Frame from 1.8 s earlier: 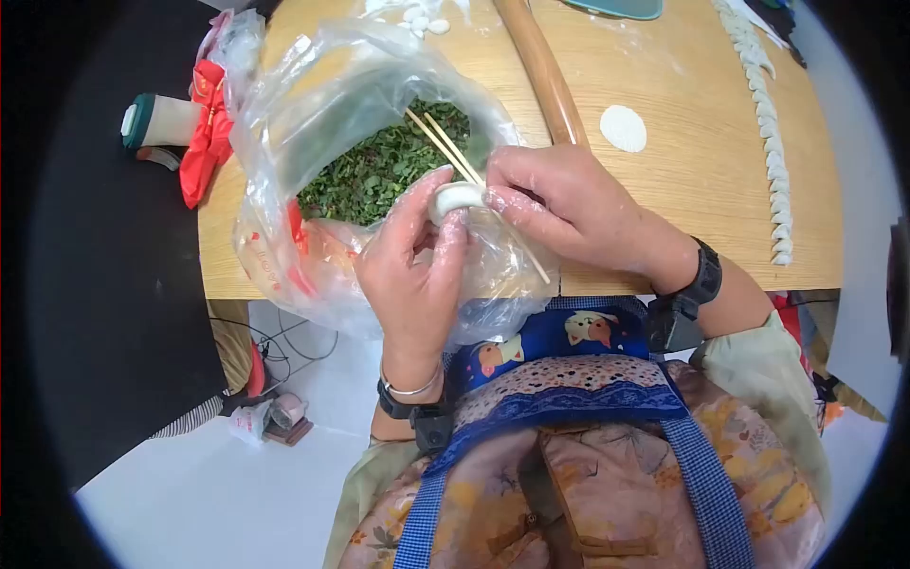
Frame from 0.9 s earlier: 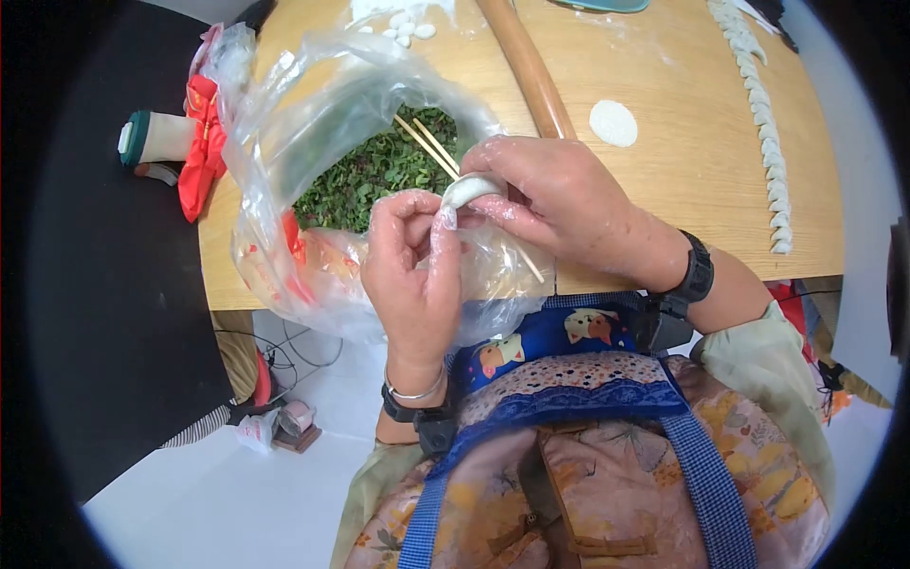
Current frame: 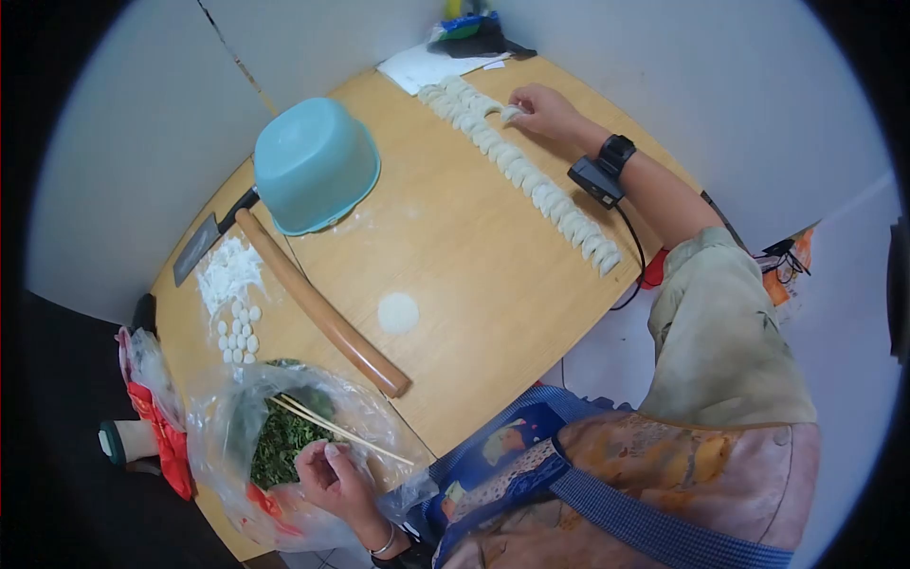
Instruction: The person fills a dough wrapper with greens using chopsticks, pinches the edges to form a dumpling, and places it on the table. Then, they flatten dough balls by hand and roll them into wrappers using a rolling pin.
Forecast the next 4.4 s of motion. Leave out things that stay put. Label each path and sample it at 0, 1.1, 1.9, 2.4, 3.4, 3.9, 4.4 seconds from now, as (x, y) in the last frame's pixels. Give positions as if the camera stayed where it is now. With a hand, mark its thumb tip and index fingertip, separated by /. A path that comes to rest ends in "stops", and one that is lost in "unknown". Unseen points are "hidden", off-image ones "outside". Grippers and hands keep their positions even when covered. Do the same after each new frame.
white dough wrapper: (397, 313) (397, 313) (397, 313) (397, 313) (399, 323) (405, 332) hidden
left hand: (327, 447)/(325, 444) (330, 447)/(324, 439) (324, 444)/(323, 438) (332, 441)/(334, 438) (335, 443)/(334, 440) (335, 443)/(336, 438) (320, 492)/(311, 446)
right hand: (508, 118)/(511, 108) (503, 109)/(502, 99) (548, 107)/(548, 95) (411, 346)/(407, 328) (396, 333)/(395, 316) (400, 320)/(400, 315) (326, 492)/(317, 487)

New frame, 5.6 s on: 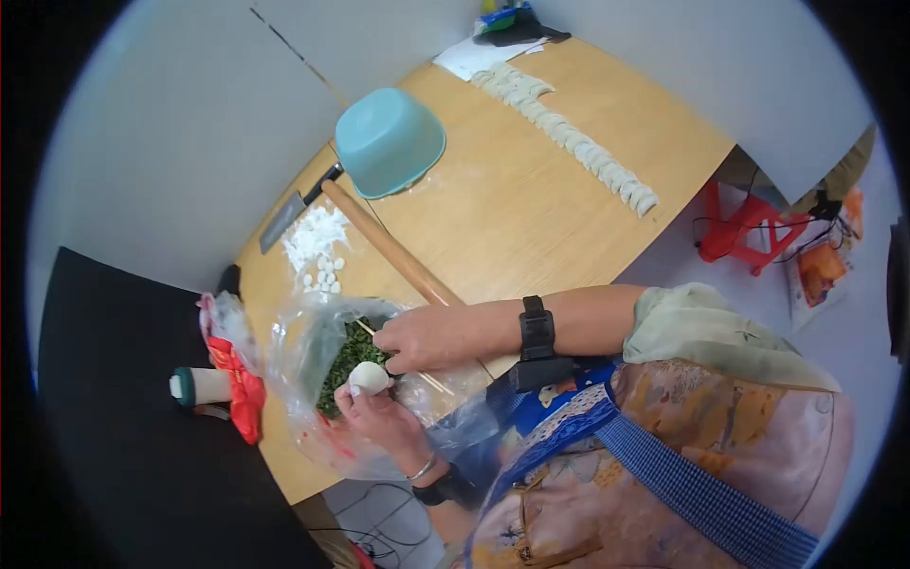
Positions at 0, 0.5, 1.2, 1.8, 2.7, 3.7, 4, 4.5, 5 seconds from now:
white dough wrapper: (368, 378) (359, 375) (346, 411) (345, 401) (353, 396) hidden hidden hidden (372, 382)
pair of wooden chopsticks: (400, 354) (392, 346) (393, 320) (405, 285) (406, 286) (400, 294) (399, 298) (402, 296) (394, 316)
left hand: (352, 386)/(352, 381) (345, 378)/(342, 362) (332, 421)/(322, 399) (321, 422)/(331, 391) (331, 416)/(338, 382) unknown
right hand: (408, 372)/(406, 363) (390, 357)/(382, 348) (382, 312)/(378, 326) (382, 267)/(383, 282) (379, 276)/(386, 291) (377, 291)/(379, 300) (377, 296)/(379, 305) (379, 297)/(384, 306) (376, 299)/(374, 314)

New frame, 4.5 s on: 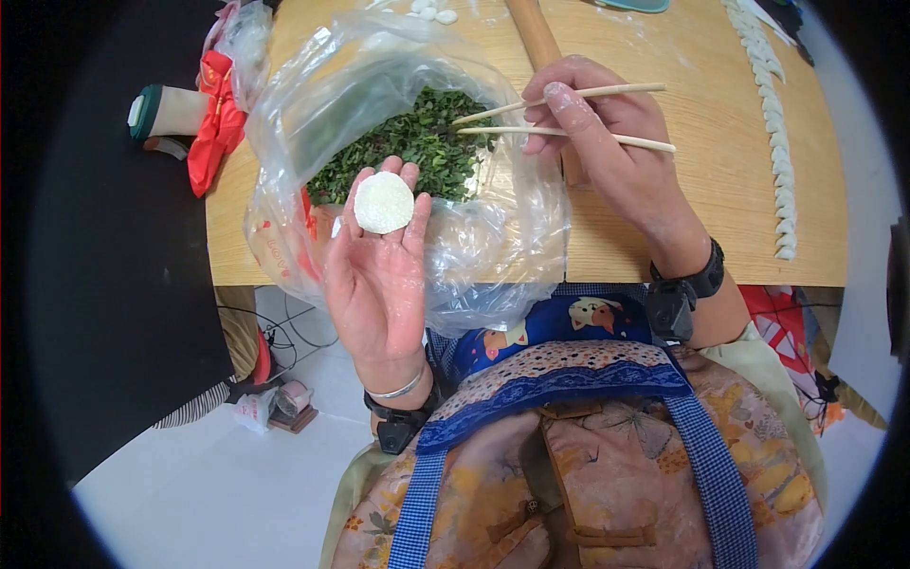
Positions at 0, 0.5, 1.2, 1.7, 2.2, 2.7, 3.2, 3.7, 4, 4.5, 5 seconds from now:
white dough wrapper: hidden (418, 194) (402, 194) (383, 196) (398, 194) (406, 193) (400, 196) (399, 197) (399, 196) (392, 196) (385, 195)
pair of wooden chopsticks: (563, 114) (549, 135) (549, 144) (563, 106) (555, 104) (536, 148) (553, 105) (537, 110) (546, 95) (532, 138) (477, 171)
right hand: (547, 93)/(530, 108) (565, 96)/(529, 112) (562, 109)/(522, 129) (567, 76)/(537, 83) (558, 81)/(529, 89) (542, 122)/(508, 133) (568, 83)/(532, 89) (536, 94)/(509, 99) (571, 69)/(537, 72) (545, 114)/(515, 122) (500, 194)/(483, 183)

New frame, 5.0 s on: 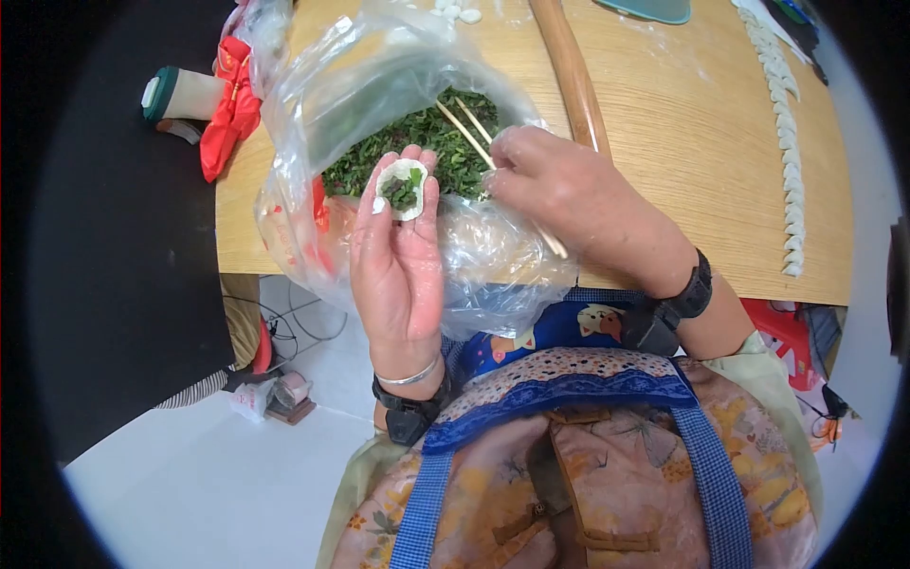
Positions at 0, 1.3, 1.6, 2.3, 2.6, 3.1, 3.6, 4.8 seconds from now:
white dough wrapper: (402, 189) (461, 192) (462, 202) (477, 203) (488, 203) (483, 203) (475, 200) (464, 202)
left hand: (378, 197)/(392, 156) (452, 191)/(458, 147) (465, 199)/(461, 150) (475, 201)/(485, 161) (478, 200)/(495, 156) (490, 205)/(458, 136) (492, 206)/(487, 168) (448, 204)/(444, 183)
right hand: (519, 195)/(502, 183) (511, 214)/(506, 198) (504, 218)/(502, 201) (501, 202)/(504, 184) (506, 192)/(510, 175) (505, 193)/(506, 176) (508, 195)/(512, 181) (499, 227)/(504, 202)

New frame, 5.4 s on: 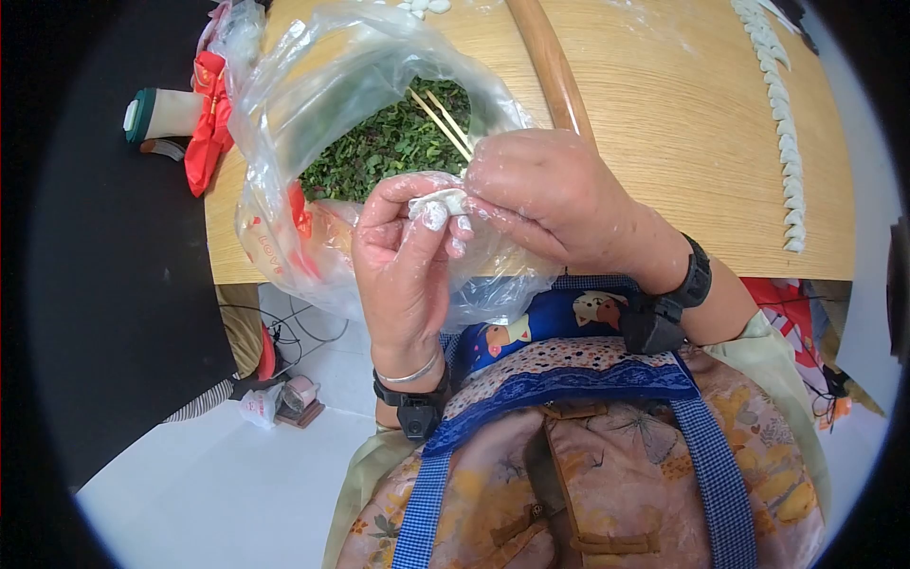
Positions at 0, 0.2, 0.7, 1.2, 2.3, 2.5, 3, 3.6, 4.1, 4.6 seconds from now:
white dough wrapper: (441, 203) (453, 208) (452, 206) (454, 218) (463, 217) (480, 223) (481, 227) (484, 237) (489, 242) (484, 230)
left hand: (435, 213)/(428, 188) (436, 209)/(428, 185) (437, 219)/(427, 173) (461, 238)/(449, 192) (465, 242)/(460, 202) (477, 251)/(475, 210) (484, 255)/(480, 217) (488, 250)/(487, 216) (478, 247)/(478, 216) (474, 234)/(462, 205)
right hand: (471, 221)/(480, 196) (476, 238)/(479, 203) (476, 229)/(479, 195) (479, 235)/(471, 203) (479, 240)/(475, 210) (477, 250)/(489, 217) (479, 248)/(508, 213) (478, 225)/(495, 210) (475, 213)/(490, 206) (473, 206)/(490, 203)

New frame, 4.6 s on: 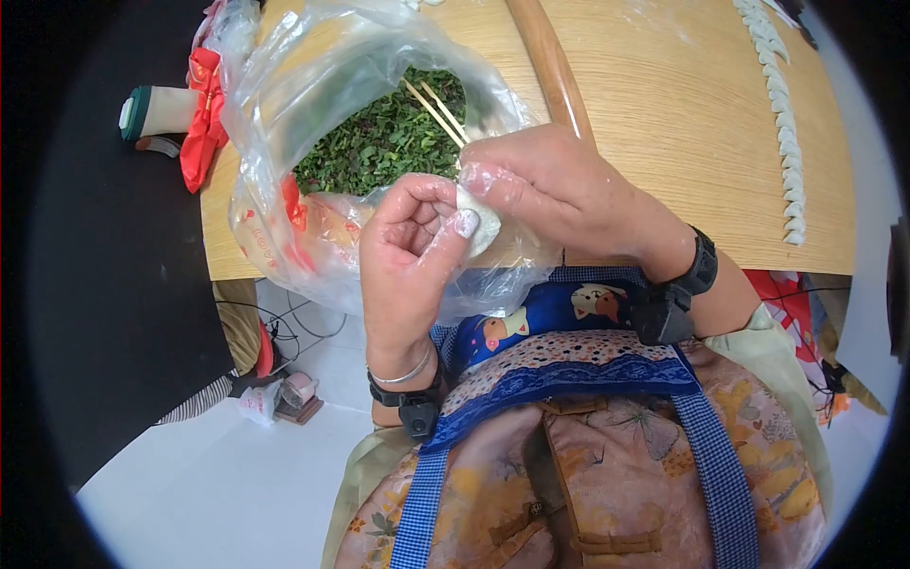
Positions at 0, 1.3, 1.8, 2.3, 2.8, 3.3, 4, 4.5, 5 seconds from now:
white dough wrapper: (479, 219) (451, 212) (449, 205) (431, 195) (434, 181) (453, 178) (533, 171) (810, 77) (788, 63)
left hand: (470, 224)/(457, 195) (459, 216)/(451, 189) (445, 204)/(444, 183) (431, 199)/(436, 175) (435, 201)/(417, 160) (447, 201)/(429, 153) (425, 193)/(410, 173) (422, 185)/(421, 176) (424, 183)/(422, 175)
right hand: (468, 194)/(486, 192) (466, 204)/(477, 192) (471, 199)/(482, 187) (466, 197)/(482, 188) (468, 191)/(483, 186) (467, 200)/(451, 146) (548, 191)/(539, 145) (811, 81)/(815, 80) (792, 69)/(794, 65)

